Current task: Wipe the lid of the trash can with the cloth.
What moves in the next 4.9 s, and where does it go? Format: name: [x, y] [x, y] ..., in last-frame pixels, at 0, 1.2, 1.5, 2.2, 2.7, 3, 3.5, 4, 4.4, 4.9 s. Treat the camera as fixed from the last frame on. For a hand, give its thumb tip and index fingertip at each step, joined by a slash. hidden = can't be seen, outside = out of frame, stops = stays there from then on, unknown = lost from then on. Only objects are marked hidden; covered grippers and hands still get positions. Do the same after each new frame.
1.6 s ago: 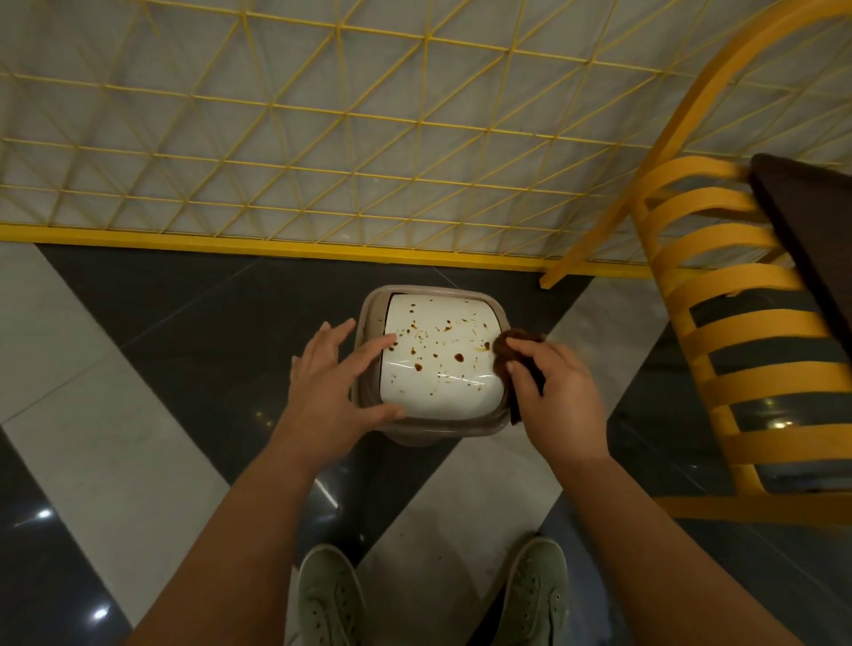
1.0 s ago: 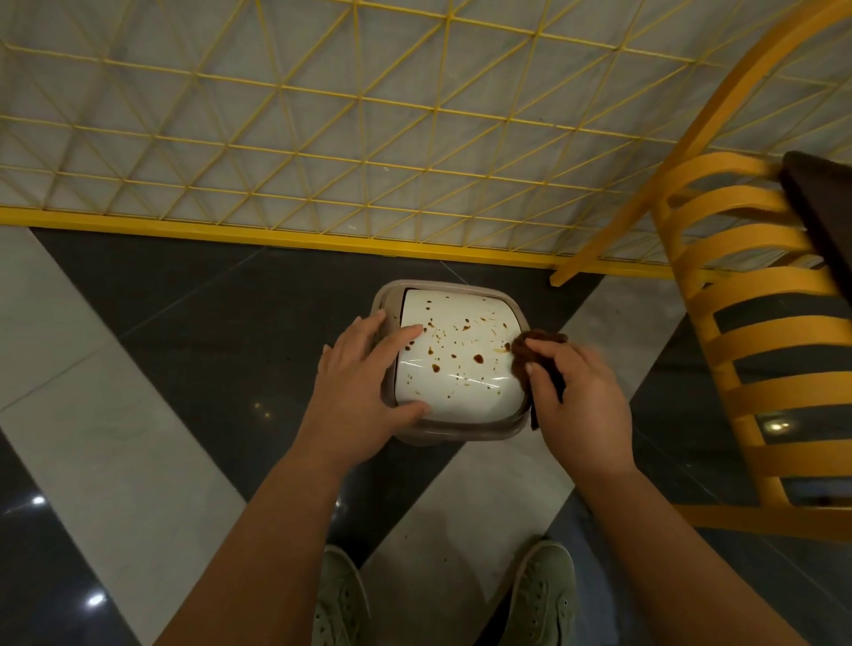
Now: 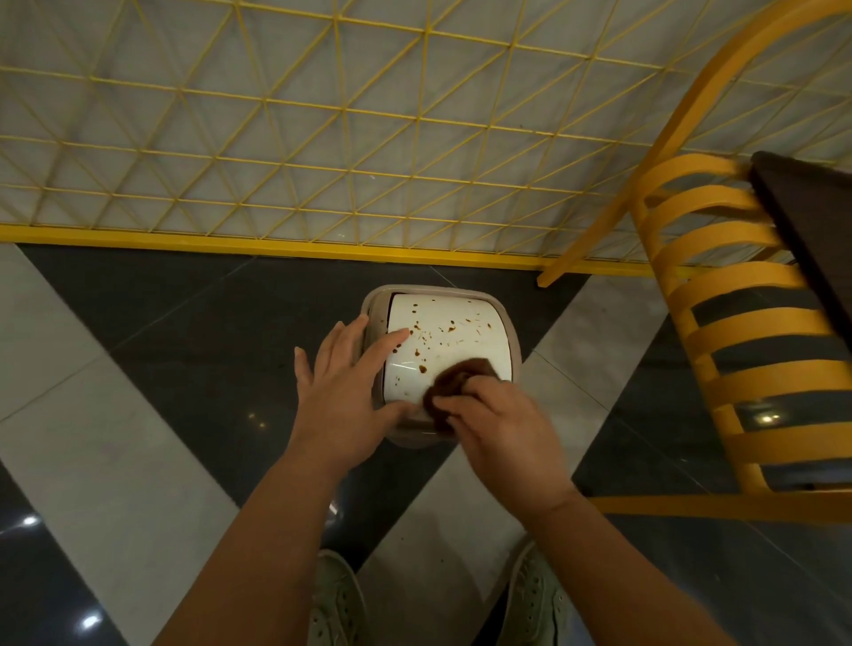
small trash can with white swing lid: [443, 360] [438, 356] [422, 361] [416, 363] [413, 360] [412, 362] [413, 363] [410, 367] [415, 368] [420, 370]
dark brown cloth: [458, 386] [511, 370] [477, 407] [453, 354] [435, 353] [470, 345] [448, 358] [463, 352] [478, 359] [487, 394]
left hand: [412, 402]/[403, 322] [402, 390]/[387, 304] [421, 388]/[380, 309] [445, 385]/[391, 311] [441, 387]/[394, 309] [444, 393]/[398, 308] [440, 396]/[397, 311] [379, 358]/[400, 317] [385, 359]/[401, 320] [431, 388]/[380, 315]
right hand: [455, 432]/[444, 404] [504, 350]/[497, 330] [464, 393]/[457, 366] [449, 375]/[438, 350] [440, 371]/[423, 358] [472, 341]/[459, 326] [449, 376]/[435, 361] [460, 373]/[451, 348] [472, 369]/[460, 345] [481, 388]/[467, 369]

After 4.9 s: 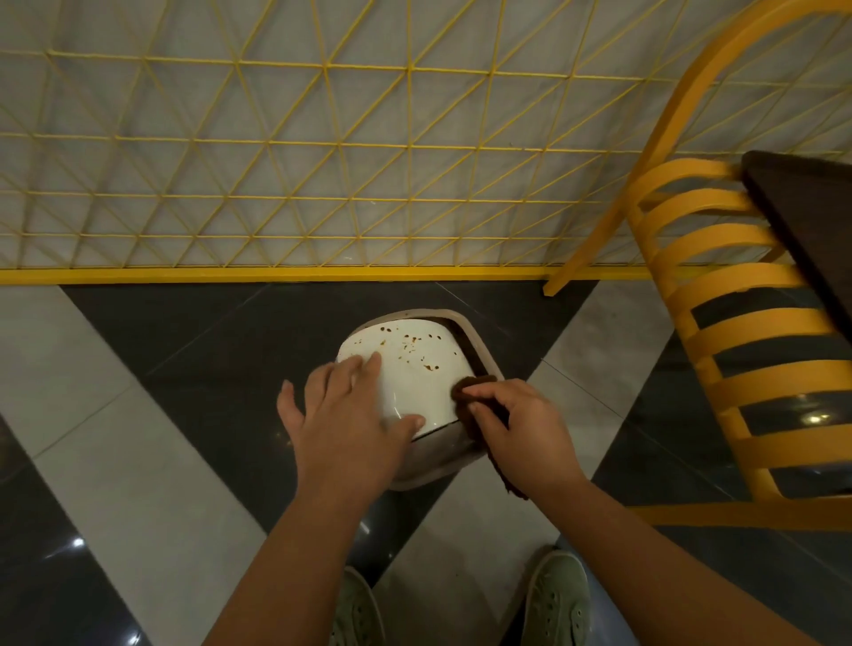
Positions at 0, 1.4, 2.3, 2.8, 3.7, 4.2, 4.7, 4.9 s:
small trash can with white swing lid: [413, 388] [415, 389] [425, 373] [419, 386] stops
dark brown cloth: [479, 408] [473, 384] [472, 426] [450, 399] [427, 406] [394, 383] [428, 416] [478, 419]
left hand: [422, 404]/[373, 337] [421, 410]/[373, 342] [389, 387]/[359, 338] [407, 394]/[362, 336] [393, 381]/[362, 340] [351, 365]/[367, 346] [387, 383]/[360, 343] [388, 386]/[359, 341]
right hand: [473, 402]/[460, 384] [470, 379]/[460, 361] [468, 418]/[451, 404] [449, 398]/[439, 382] [426, 420]/[415, 403] [380, 425]/[375, 403] [426, 437]/[415, 421] [476, 418]/[471, 402]

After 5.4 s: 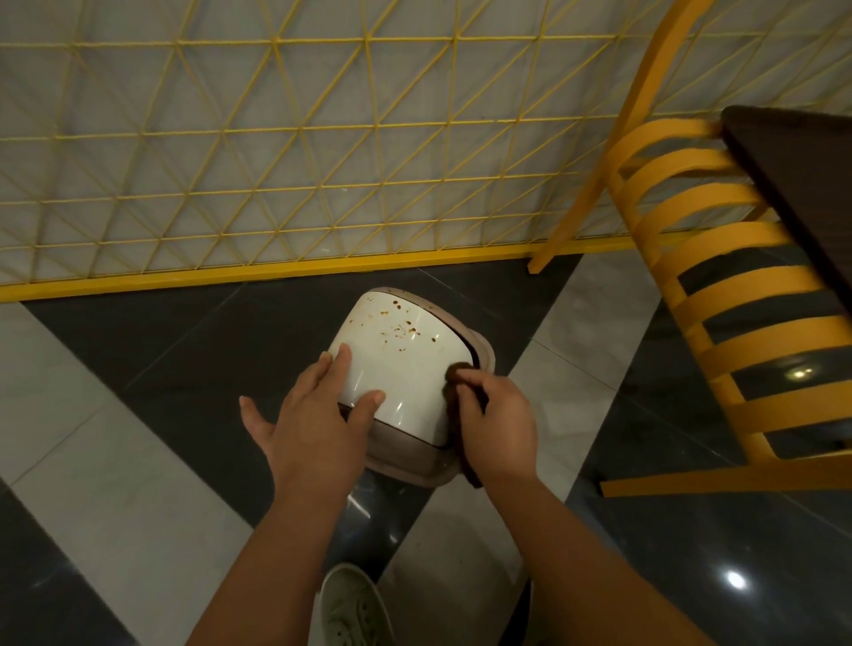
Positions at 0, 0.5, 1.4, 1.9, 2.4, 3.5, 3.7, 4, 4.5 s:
dark brown cloth: [461, 397] [457, 363] [448, 365] [433, 364] [426, 385] [408, 393] [430, 347] [403, 384] [386, 355]
right hand: [460, 384]/[453, 367] [456, 347]/[451, 331] [449, 351]/[442, 335] [429, 363]/[425, 344] [424, 387]/[416, 369] [406, 397]/[399, 383] [426, 337]/[420, 322] [398, 391]/[391, 375] [387, 388]/[377, 362]

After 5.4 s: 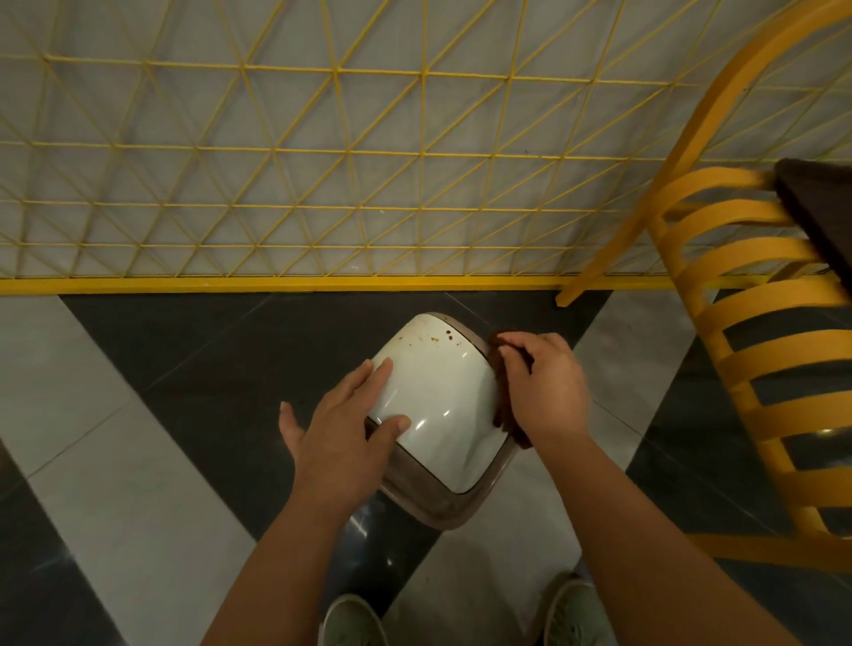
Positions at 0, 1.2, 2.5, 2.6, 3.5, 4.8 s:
small trash can with white swing lid: [430, 410] [429, 437] [395, 473] [397, 471] [408, 472] [412, 465]
dark brown cloth: [510, 370] [464, 392] [491, 465] [472, 433] [487, 472] [462, 382]
left hand: [399, 405]/[384, 350] [439, 429]/[405, 348] [425, 451]/[386, 357] [431, 450]/[392, 357] [447, 443]/[395, 361] [445, 441]/[391, 360]
right hand: [509, 342]/[501, 330] [460, 403]/[452, 390] [480, 447]/[471, 425] [468, 437]/[460, 414] [481, 483]/[474, 461] [461, 382]/[450, 374]

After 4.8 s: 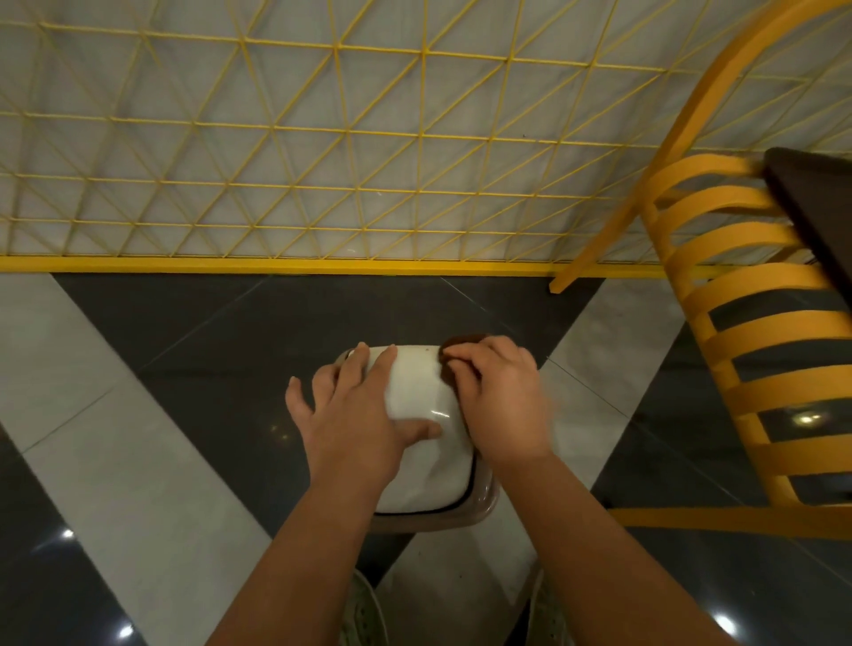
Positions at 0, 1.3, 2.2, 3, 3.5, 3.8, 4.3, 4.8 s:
small trash can with white swing lid: [409, 434] [414, 455] [417, 448] [417, 446] [403, 417] [392, 416] stops
dark brown cloth: [458, 356] [510, 422] [510, 420] [453, 369] [497, 458] [468, 430] [481, 440] [467, 390]
left hand: [440, 411]/[389, 335] [471, 456]/[392, 347] [458, 455]/[399, 337] [458, 453]/[400, 335] [412, 439]/[366, 321] [433, 444]/[382, 354] stops
right hand: [457, 356]/[446, 349] [499, 417]/[488, 403] [506, 392]/[493, 382] [455, 368]/[443, 360] [480, 426]/[486, 405] [458, 451]/[453, 417] [477, 433]/[474, 410] [464, 399]/[456, 374]

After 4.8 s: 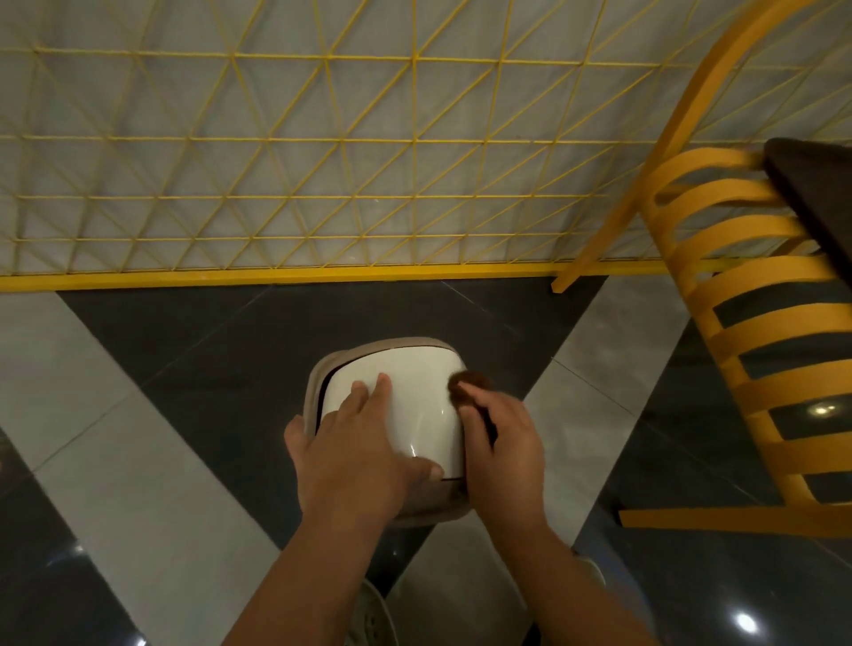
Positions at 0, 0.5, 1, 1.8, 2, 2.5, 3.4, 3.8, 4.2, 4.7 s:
small trash can with white swing lid: [394, 424] [393, 426] [392, 425] [398, 422] [394, 424] [395, 425] [392, 421] [368, 432] [368, 432] [368, 400]
dark brown cloth: [469, 397] [460, 380] [474, 398] [482, 464] [465, 379] [458, 393] [421, 331] [474, 415] [387, 394] [472, 451]
left hand: [434, 449]/[381, 360] [436, 450]/[381, 359] [436, 452]/[381, 360] [434, 449]/[379, 358] [436, 451]/[381, 360] [435, 449]/[382, 362] [427, 446]/[383, 353] [372, 474]/[299, 421] [386, 469]/[309, 398] [340, 426]/[311, 373]
right hand: [466, 407]/[457, 381] [456, 394]/[445, 369] [468, 402]/[465, 377] [474, 460]/[471, 436] [461, 391]/[456, 366] [454, 412]/[441, 386] [425, 343]/[409, 329] [456, 389]/[448, 367] [387, 441]/[365, 412] [458, 405]/[452, 384]

